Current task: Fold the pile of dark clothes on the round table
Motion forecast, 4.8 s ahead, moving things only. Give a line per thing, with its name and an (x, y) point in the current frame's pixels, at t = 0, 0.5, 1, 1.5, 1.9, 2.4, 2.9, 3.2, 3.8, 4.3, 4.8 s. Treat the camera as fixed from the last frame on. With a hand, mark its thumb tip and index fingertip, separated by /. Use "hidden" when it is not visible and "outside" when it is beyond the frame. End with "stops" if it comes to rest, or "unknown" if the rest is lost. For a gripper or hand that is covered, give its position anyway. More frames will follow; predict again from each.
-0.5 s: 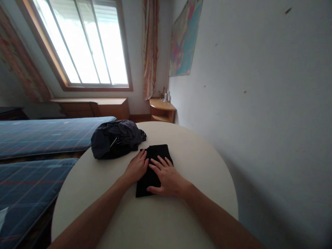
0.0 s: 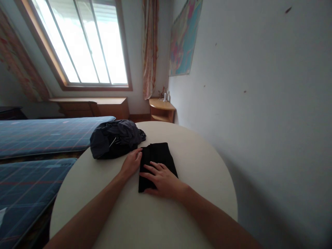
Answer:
folded black garment: (157, 166) (175, 149) (176, 148) (192, 140) (198, 139) stops
left hand: (141, 151)/(143, 149) (147, 158)/(148, 154) (149, 164)/(150, 157) (149, 165)/(150, 157) (149, 165)/(150, 157) (134, 151)/(133, 143) (132, 153)/(130, 144) (131, 153)/(128, 144) (125, 150)/(122, 142) (129, 150)/(130, 142) (141, 153)/(146, 142)
right hand: (145, 192)/(140, 174) (167, 164)/(168, 152) (154, 161)/(158, 150) (182, 146)/(182, 139) (189, 145)/(189, 141) (175, 153)/(174, 148) unknown

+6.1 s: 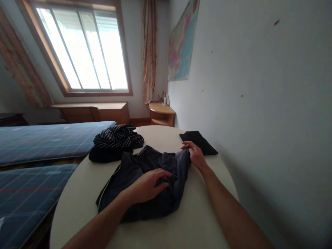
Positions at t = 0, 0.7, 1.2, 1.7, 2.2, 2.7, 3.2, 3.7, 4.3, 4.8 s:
navy polo shirt with white trim: (146, 183) (150, 198) (149, 188) (147, 193) (148, 189) (149, 185) (146, 186) (142, 184) stops
left hand: (167, 186)/(172, 178) (155, 167)/(156, 161) (148, 159)/(152, 157) (162, 175)/(165, 172) (152, 166)/(156, 159) (128, 147)/(127, 145) (125, 148)/(121, 139) (147, 170)/(147, 171) (146, 170)/(150, 164) (152, 172)/(158, 169)
right hand: (190, 149)/(182, 143) (170, 161)/(171, 158) (184, 145)/(183, 147) (167, 172)/(164, 165) (175, 151)/(174, 149) (179, 155)/(179, 149) (181, 158)/(180, 154) (184, 146)/(183, 148) (180, 155)/(178, 151) (191, 143)/(187, 143)

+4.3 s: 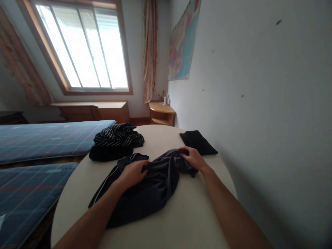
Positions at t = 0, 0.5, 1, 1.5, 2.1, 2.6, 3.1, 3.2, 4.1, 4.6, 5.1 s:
navy polo shirt with white trim: (143, 185) (141, 184) (143, 186) (146, 184) (147, 200) (143, 199) (140, 187) (145, 185) (160, 190) (169, 191) (169, 190)
left hand: (146, 169)/(150, 163) (152, 172)/(158, 168) (152, 165)/(155, 162) (142, 173)/(138, 167) (154, 176)/(157, 168) (151, 174)/(150, 169) (134, 150)/(134, 155) (133, 148)/(132, 156) (139, 159)/(142, 153) (140, 156)/(140, 152) (138, 164)/(143, 161)
right hand: (180, 154)/(178, 150) (191, 143)/(187, 142) (170, 168)/(169, 162) (179, 154)/(179, 154) (150, 231)/(145, 222) (176, 156)/(169, 151) (164, 154)/(162, 154) (168, 148)/(167, 145) (179, 152)/(180, 142) (182, 152)/(186, 145) (187, 155)/(188, 145)

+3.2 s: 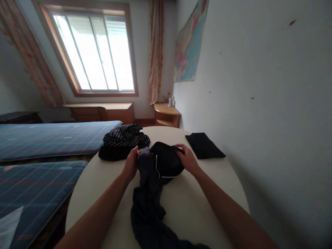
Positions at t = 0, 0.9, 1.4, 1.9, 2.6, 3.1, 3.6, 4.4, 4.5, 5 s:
navy polo shirt with white trim: (153, 185) (166, 191) (175, 193) (175, 192) (178, 194) (163, 187) (164, 188) (162, 174) (163, 174) (159, 169)
left hand: (141, 148)/(139, 156) (145, 159)/(149, 153) (147, 157)/(146, 153) (144, 164)/(149, 162) (161, 175)/(166, 176) (135, 153)/(137, 150) (148, 162)/(147, 156) (144, 158)/(142, 150) (144, 160)/(144, 152) (132, 150)/(132, 146)
right hand: (175, 150)/(173, 147) (185, 154)/(187, 144) (188, 155)/(192, 147) (194, 158)/(194, 147) (186, 165)/(186, 147) (197, 153)/(196, 147) (183, 167)/(181, 166) (183, 163)/(184, 152) (183, 165)/(182, 154) (202, 149)/(202, 142)

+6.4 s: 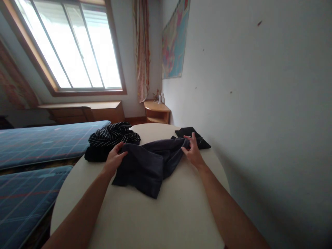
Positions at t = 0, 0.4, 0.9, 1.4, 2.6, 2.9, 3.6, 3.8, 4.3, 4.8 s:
navy polo shirt with white trim: (148, 163) (147, 161) (148, 159) (148, 160) (148, 160) (148, 159) (152, 160) (152, 160) (157, 157) (159, 159)
left hand: (128, 151)/(124, 143) (118, 147)/(115, 144) (112, 149)/(110, 145) (112, 149)/(110, 145) (111, 149)/(108, 146) (111, 149)/(109, 146) (114, 148)/(112, 145) (116, 151)/(112, 146) (118, 147)/(116, 142) (122, 148)/(119, 145)

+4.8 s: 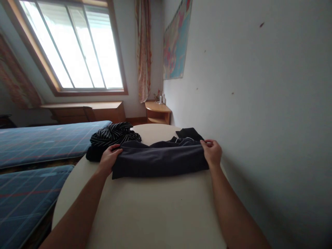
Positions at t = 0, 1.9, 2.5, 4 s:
navy polo shirt with white trim: (160, 159) (162, 166) (162, 165) (163, 179)
right hand: (203, 140)/(206, 141) (201, 149)/(201, 146) (161, 181)/(161, 177) (164, 168)/(159, 154)

